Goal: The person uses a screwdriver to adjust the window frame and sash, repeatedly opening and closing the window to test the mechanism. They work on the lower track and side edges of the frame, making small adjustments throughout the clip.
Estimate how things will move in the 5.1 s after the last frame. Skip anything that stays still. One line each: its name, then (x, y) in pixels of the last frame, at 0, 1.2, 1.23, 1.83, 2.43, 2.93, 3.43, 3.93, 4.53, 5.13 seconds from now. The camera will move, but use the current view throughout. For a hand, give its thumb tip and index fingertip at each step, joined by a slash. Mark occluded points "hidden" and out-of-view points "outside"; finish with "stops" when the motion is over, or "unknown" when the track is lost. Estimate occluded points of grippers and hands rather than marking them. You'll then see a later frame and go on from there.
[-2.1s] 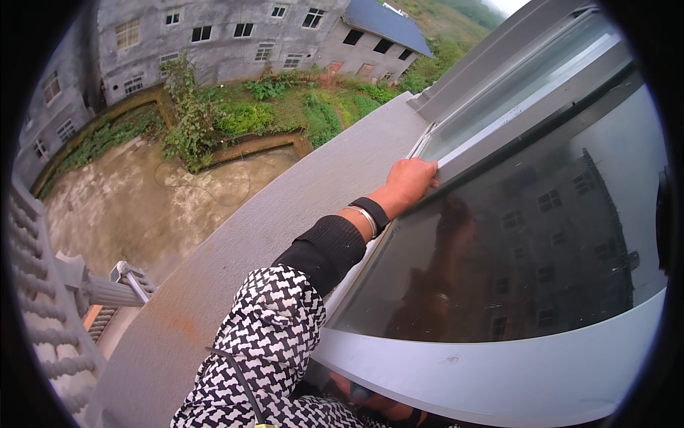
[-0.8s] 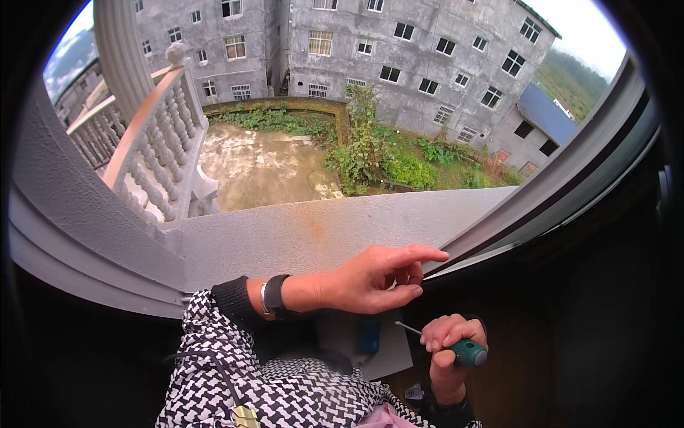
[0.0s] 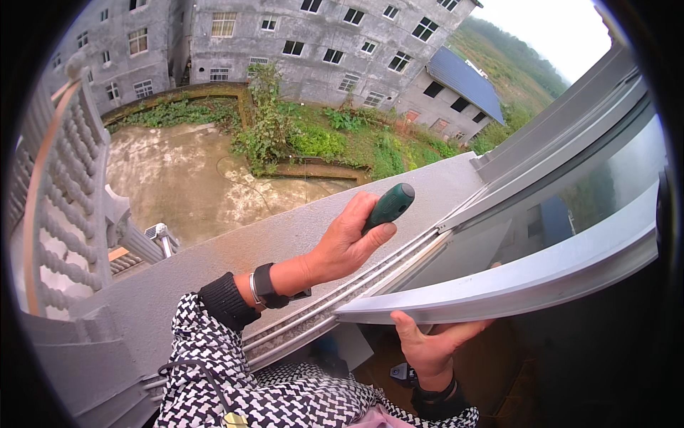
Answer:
green-handled screwdriver: (385, 211) (430, 229) (426, 231) (427, 237) (430, 229) (395, 236) (395, 250) (429, 238) (421, 236) (372, 251)
left hand: (393, 233)/(390, 209) (437, 236)/(439, 229) (434, 238)/(437, 231) (433, 239)/(433, 233) (435, 235)/(436, 230) (402, 245)/(407, 242) (396, 259)/(400, 255) (434, 242)/(436, 239) (425, 243)/(429, 241) (379, 265)/(383, 263)
right hand: (393, 315)/(511, 289) (399, 306)/(521, 320) (399, 308)/(521, 321) (401, 305)/(490, 282) (393, 313)/(506, 318) (394, 314)/(510, 322) (392, 315)/(498, 318) (402, 297)/(504, 287) (396, 300)/(500, 297) (397, 307)/(505, 316)

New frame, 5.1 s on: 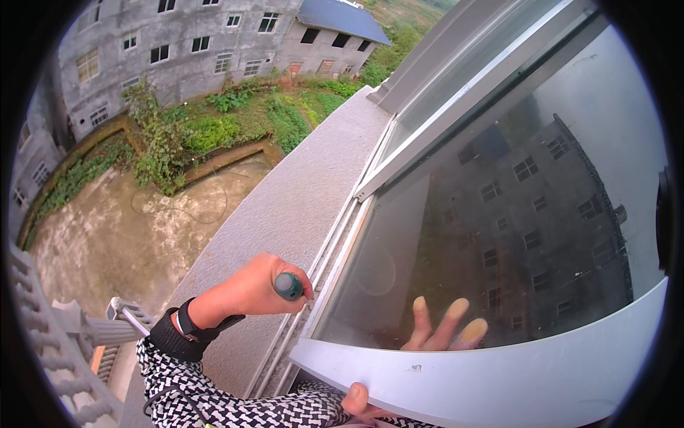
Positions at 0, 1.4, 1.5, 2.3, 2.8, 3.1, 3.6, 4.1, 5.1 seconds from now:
green-handled screwdriver: (290, 287) (345, 271) (330, 251) (282, 265) (335, 248) (342, 250) (325, 253) (334, 245) (317, 254)
left hand: (305, 299)/(309, 294) (344, 275)/(343, 270) (338, 260)/(340, 256) (302, 273)/(304, 268) (350, 254)/(343, 246) (353, 259)/(355, 246) (345, 264)/(337, 260) (355, 249)/(348, 246) (334, 254)/(332, 250)
right hand: (342, 385)/(477, 354) (346, 381)/(475, 339) (345, 392)/(475, 350) (348, 383)/(497, 343) (341, 369)/(485, 326) (343, 367)/(483, 324) (338, 377)/(477, 332) (347, 377)/(445, 306) (340, 374)/(483, 328)

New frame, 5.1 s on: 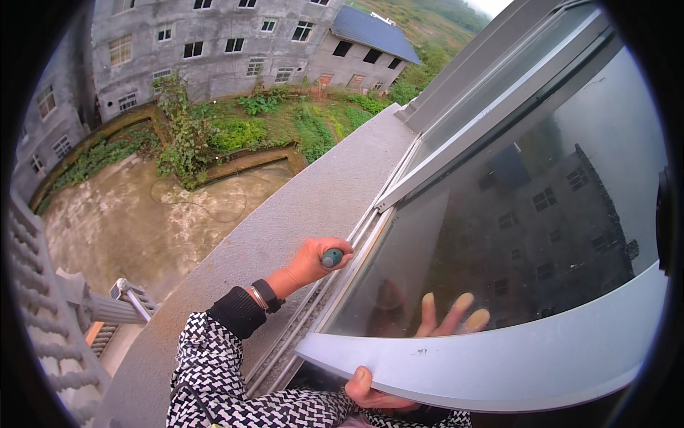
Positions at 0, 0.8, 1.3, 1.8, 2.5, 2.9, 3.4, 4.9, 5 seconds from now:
green-handled screwdriver: (333, 257) (372, 217) (317, 313) (314, 316) (306, 334) (282, 362) (283, 361) (286, 350) (291, 357)
left hand: (349, 258)/(348, 255) (384, 220)/(379, 218) (332, 314)/(329, 308) (327, 319)/(326, 312) (325, 327)/(321, 322) (308, 355)/(306, 347) (304, 364)/(300, 359) (307, 347)/(304, 342) (310, 351)/(307, 346)
right hand: (344, 361)/(481, 328) (353, 358)/(476, 305) (358, 356)/(481, 323) (368, 357)/(487, 333) (359, 357)/(487, 328) (364, 359)/(492, 338) (364, 360)/(492, 342) (372, 355)/(492, 324) (371, 355)/(492, 323)

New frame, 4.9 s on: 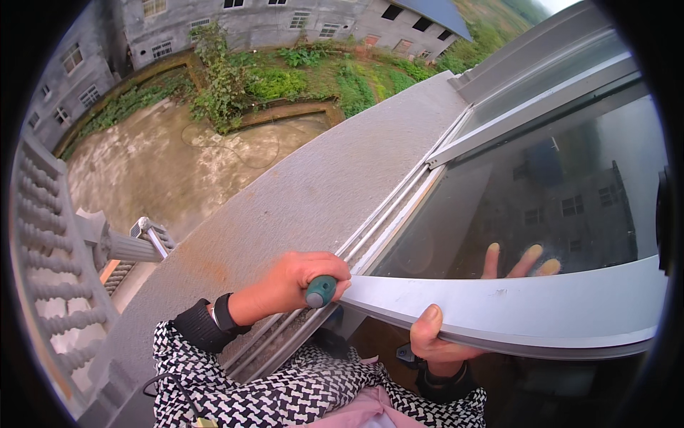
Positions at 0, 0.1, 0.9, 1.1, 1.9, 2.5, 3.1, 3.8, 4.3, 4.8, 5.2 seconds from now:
green-handled screwdriver: (322, 290) (325, 299) (287, 307) (318, 298) (328, 306) (315, 316) (297, 349) (245, 401) (245, 407) (205, 415) (210, 403)
left hand: (346, 290)/(343, 284) (348, 294)/(345, 288) (317, 304)/(315, 301) (343, 297)/(341, 292) (346, 309)/(342, 303) (336, 326)/(329, 318) (323, 339)/(325, 336) (270, 385)/(268, 383) (267, 391)/(263, 389) (201, 397)/(198, 400) (207, 387)/(203, 391)
right hand: (427, 303)/(554, 284) (426, 302)/(553, 283) (434, 294)/(559, 301) (431, 295)/(559, 297) (432, 299)/(554, 288) (415, 285)/(538, 281) (398, 334)/(401, 316) (367, 328)/(363, 318) (332, 320)/(325, 314) (293, 307)/(306, 294) (282, 308)/(294, 291)

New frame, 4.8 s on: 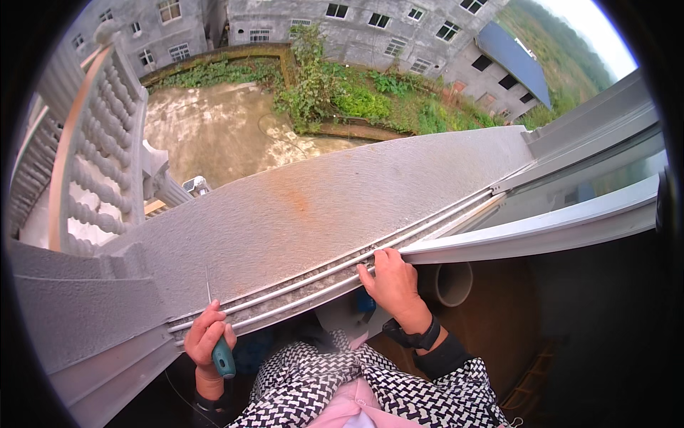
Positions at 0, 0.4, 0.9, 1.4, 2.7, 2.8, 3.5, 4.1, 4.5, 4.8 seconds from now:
green-handled screwdriver: (219, 342) (228, 336) stops
right hand: (361, 270)/(378, 261) (347, 270)/(367, 256) (359, 267)/(367, 262) (369, 173)/(373, 161) (384, 253)/(383, 251) (383, 255)/(382, 253) (347, 267)/(343, 266) (344, 271)/(365, 269) (345, 232)/(348, 228) (380, 261)/(388, 270)

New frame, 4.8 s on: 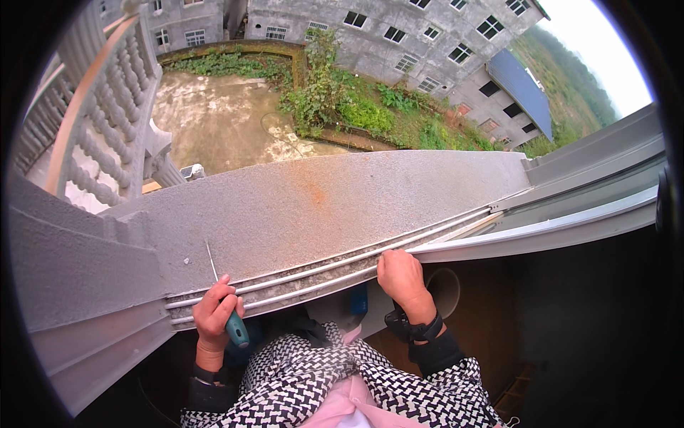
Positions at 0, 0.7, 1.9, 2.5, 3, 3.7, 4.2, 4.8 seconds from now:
green-handled screwdriver: (230, 316) (230, 314) (233, 316) (235, 314) (236, 312) (235, 310) (235, 311) (376, 253)
left hand: (238, 298)/(233, 299) (236, 296)/(233, 298) (240, 295)/(236, 299) (243, 295)/(238, 297) (243, 295)/(239, 297) (243, 293)/(238, 294) (242, 293)/(238, 293) (373, 252)/(375, 229)
right hand: (381, 258)/(387, 268) (359, 283)/(359, 273) (340, 275)/(327, 272) (331, 277)/(320, 278) (332, 279)/(328, 279) (345, 263)/(329, 266) (330, 281)/(331, 276) (335, 283)/(339, 226)

